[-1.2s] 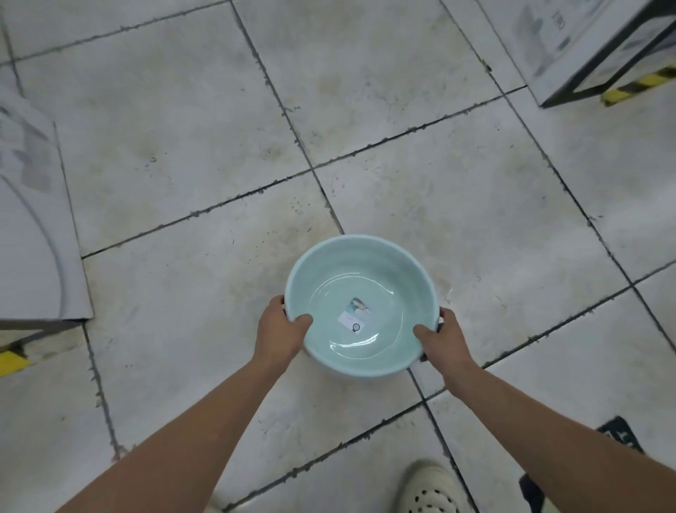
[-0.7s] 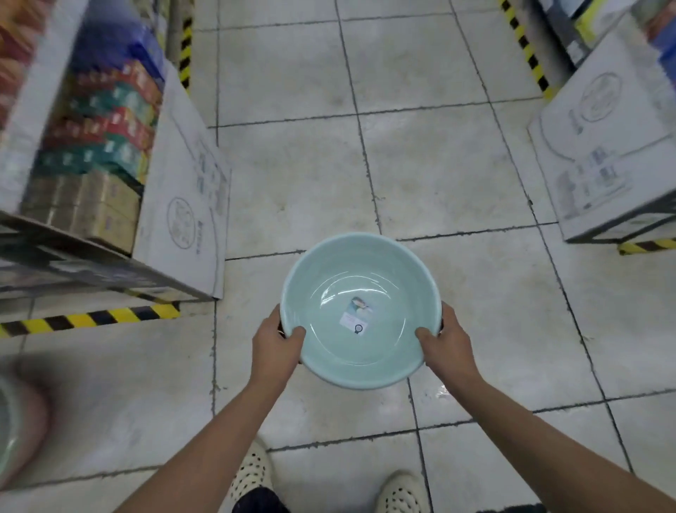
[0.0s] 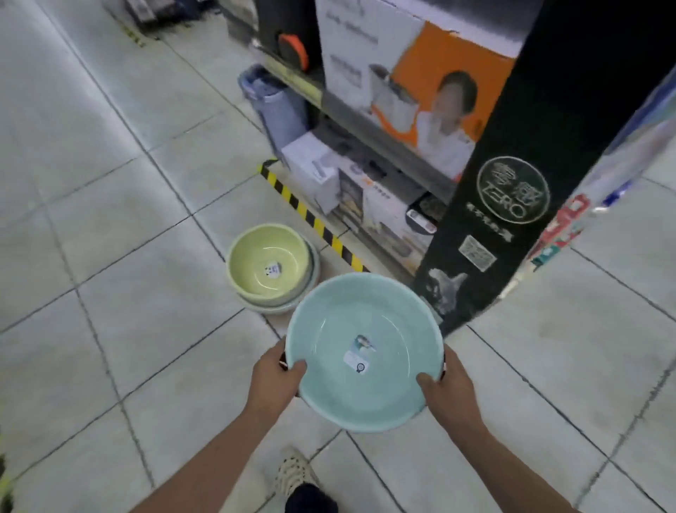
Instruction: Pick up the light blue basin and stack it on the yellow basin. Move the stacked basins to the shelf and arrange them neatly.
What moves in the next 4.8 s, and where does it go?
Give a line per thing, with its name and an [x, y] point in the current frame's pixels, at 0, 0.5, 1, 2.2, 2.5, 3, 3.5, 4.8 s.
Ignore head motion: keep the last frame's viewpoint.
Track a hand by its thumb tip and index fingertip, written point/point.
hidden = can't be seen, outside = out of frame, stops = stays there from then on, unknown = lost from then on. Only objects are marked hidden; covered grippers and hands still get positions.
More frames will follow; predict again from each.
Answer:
light blue basin: [364, 352] [258, 279] [249, 230] [266, 258] [268, 260] [266, 259] [244, 237] outside
yellow basin: [268, 263] [268, 263] [268, 263] [268, 263] [294, 291] [293, 286] [283, 273] outside
gray-green basin: [283, 288] hidden hidden hidden hidden hidden [232, 238] outside
left hand: [301, 365]/[307, 338] [206, 297]/[204, 286] [211, 251]/[202, 251] [237, 274]/[228, 264] [239, 267]/[226, 266] [236, 264]/[226, 257] [205, 246]/[198, 237] outside
right hand: [417, 376]/[427, 345] [304, 286]/[313, 265] [288, 223]/[290, 216] [294, 260]/[303, 242] [289, 254]/[306, 244] [292, 254]/[299, 242] [279, 230]/[280, 216] outside

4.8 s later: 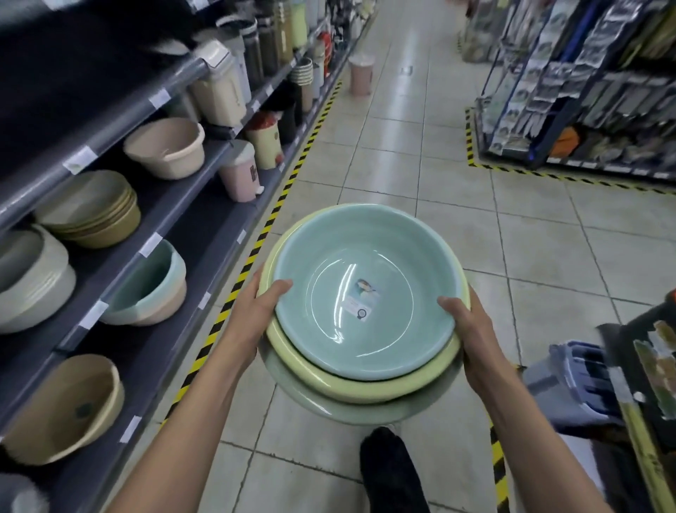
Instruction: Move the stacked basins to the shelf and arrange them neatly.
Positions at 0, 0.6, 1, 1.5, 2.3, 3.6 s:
light blue basin: [367, 291] [318, 143] [273, 116] [243, 102] [243, 176] [207, 212]
yellow basin: [363, 309] [322, 105] [264, 62] [235, 28] [217, 125] [212, 200]
gray-green basin: [361, 344] [328, 168] [283, 130] [256, 108] hidden [220, 218]
left hand: [291, 280]/[289, 264] [270, 154]/[262, 150] [237, 126]/[230, 120] [223, 116]/[211, 115] [226, 185]/[217, 193] [194, 224]/[191, 228]
right hand: [439, 299]/[439, 275] [359, 132]/[355, 115] [304, 105]/[298, 94] [262, 89]/[254, 82] [257, 165]/[248, 160] [217, 198]/[215, 198]

